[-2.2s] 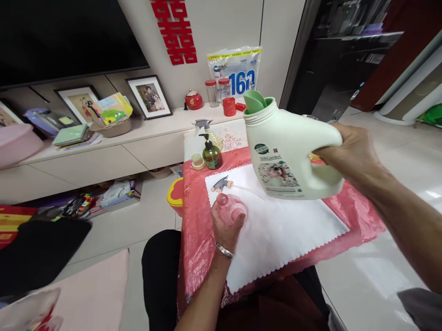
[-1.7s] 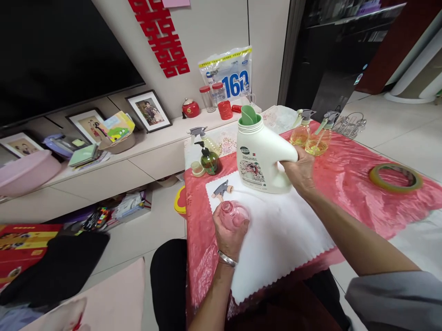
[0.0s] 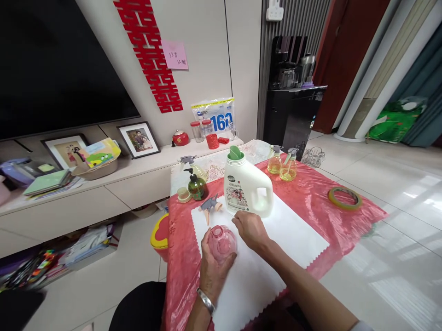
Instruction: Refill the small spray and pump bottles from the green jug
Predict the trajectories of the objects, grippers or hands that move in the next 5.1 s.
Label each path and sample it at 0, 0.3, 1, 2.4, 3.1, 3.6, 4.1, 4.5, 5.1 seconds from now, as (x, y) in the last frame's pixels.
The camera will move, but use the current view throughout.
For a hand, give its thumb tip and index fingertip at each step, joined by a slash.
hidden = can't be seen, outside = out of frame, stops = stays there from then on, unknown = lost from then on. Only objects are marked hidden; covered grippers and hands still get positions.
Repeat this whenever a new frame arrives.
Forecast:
clear pink bottle: (222, 243) (223, 243) (219, 247) (217, 250) (220, 242) (218, 243) (217, 241) (216, 242) (217, 244)
gray spray head with pink trigger: (210, 204) (221, 194) (245, 178) (299, 203) (231, 200) (220, 212) (220, 216) (216, 219) (217, 220)
left hand: (232, 250)/(209, 231) (235, 253)/(209, 230) (209, 250)/(209, 238) (223, 252)/(214, 236) (225, 233)/(221, 225) stops
right hand: (231, 222)/(237, 221) (245, 224)/(246, 234) (230, 229)/(231, 233) (291, 211)/(286, 205) (224, 215)/(224, 210) (216, 227)/(213, 221) (218, 230)/(216, 222) (215, 234)/(210, 223) (216, 235)/(210, 222)

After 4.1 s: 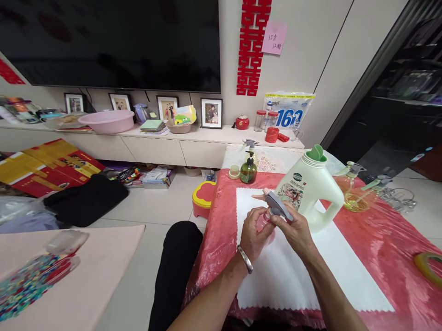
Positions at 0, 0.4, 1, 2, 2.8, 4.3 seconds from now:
left hand: (275, 221)/(271, 213) (274, 219)/(272, 211) (274, 221)/(270, 211) (271, 221)/(269, 212) (269, 224)/(263, 210) (264, 222)/(270, 210)
right hand: (271, 216)/(268, 208) (267, 217)/(262, 206) (266, 218)/(262, 205) (267, 214)/(262, 206) (265, 216)/(264, 212) (268, 226)/(265, 211)

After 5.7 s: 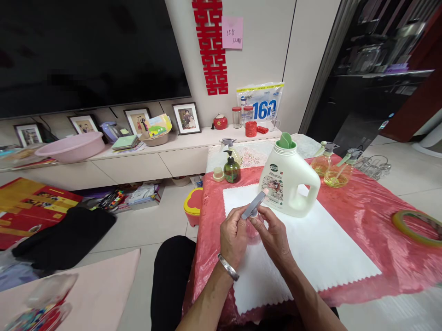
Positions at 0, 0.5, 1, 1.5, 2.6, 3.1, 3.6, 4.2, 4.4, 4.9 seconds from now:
left hand: (244, 216)/(252, 208) (259, 218)/(249, 208) (255, 217)/(252, 214) (255, 217)/(251, 212) (250, 215)/(254, 207) (247, 215)/(252, 209) (249, 213)/(251, 208) (253, 231)/(253, 205) (256, 231)/(249, 204) (258, 220)/(251, 212)

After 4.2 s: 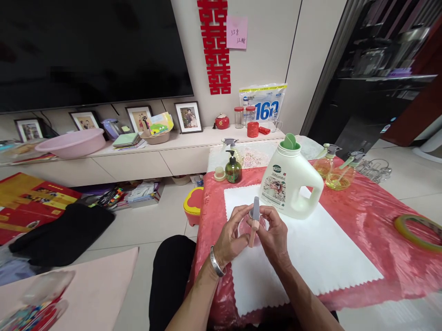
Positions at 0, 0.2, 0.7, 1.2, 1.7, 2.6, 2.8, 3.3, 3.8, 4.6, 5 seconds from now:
left hand: (256, 232)/(255, 206) (259, 232)/(251, 204) (261, 221)/(253, 212) (258, 219)/(255, 208) (253, 217)/(251, 210) (253, 217)/(255, 211) (253, 217)/(252, 212) (251, 217)/(252, 212) (250, 217)/(245, 203) (246, 216)/(245, 203) (241, 219)/(242, 213)
right hand: (252, 220)/(256, 214) (251, 220)/(256, 214) (252, 221)/(256, 214) (258, 219)/(250, 206) (256, 218)/(251, 209) (254, 220)/(251, 211) (256, 218)/(250, 215) (252, 218)/(253, 214) (250, 220)/(251, 213) (249, 220)/(248, 214) (244, 239)/(255, 208)

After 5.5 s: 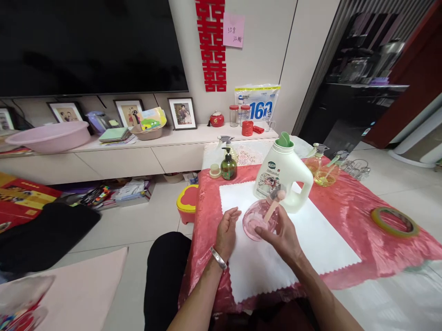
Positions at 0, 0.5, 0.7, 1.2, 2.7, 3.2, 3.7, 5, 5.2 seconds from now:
clear pink bottle: (258, 221) (321, 219) (343, 205) (345, 189) stops
gray spray head with pink trigger: (276, 195) (369, 191) (378, 185) (363, 171) (359, 172) stops
clear yellow-green bottle: (228, 152) (228, 152) (228, 152) (228, 152) (230, 152) (231, 141) (234, 144) (251, 233) (249, 234)
gray spray head with green trigger: (226, 139) (226, 139) (226, 139) (226, 139) (226, 139) (228, 124) (225, 115) (257, 206) (252, 207)
left hand: (238, 214)/(237, 210) (241, 223)/(241, 213) (243, 226)/(247, 218) (243, 226)/(248, 218) (224, 135)/(223, 130) (225, 124)/(225, 124) (218, 117)/(223, 116) (267, 230)/(261, 217) (263, 231)/(258, 215)
right hand: (257, 226)/(264, 203) (323, 223)/(331, 198) (339, 205)/(361, 188) (345, 183)/(356, 177) unknown

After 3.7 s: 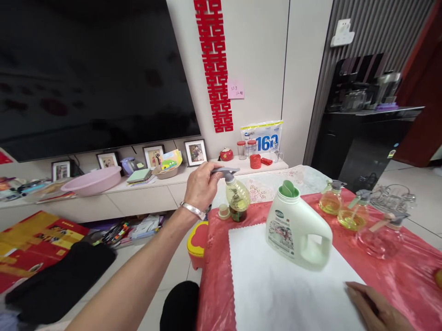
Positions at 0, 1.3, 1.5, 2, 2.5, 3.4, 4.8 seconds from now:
clear yellow-green bottle: (237, 195) (266, 300) (264, 301) (274, 302) (275, 302) (279, 300) (267, 289)
gray spray head with green trigger: (225, 172) (267, 270) (260, 271) (262, 278) (270, 285) (281, 218) (233, 243)
left hand: (219, 173)/(224, 171) (284, 303)/(275, 280) (280, 302)/(271, 277) (287, 312)/(275, 279) unknown

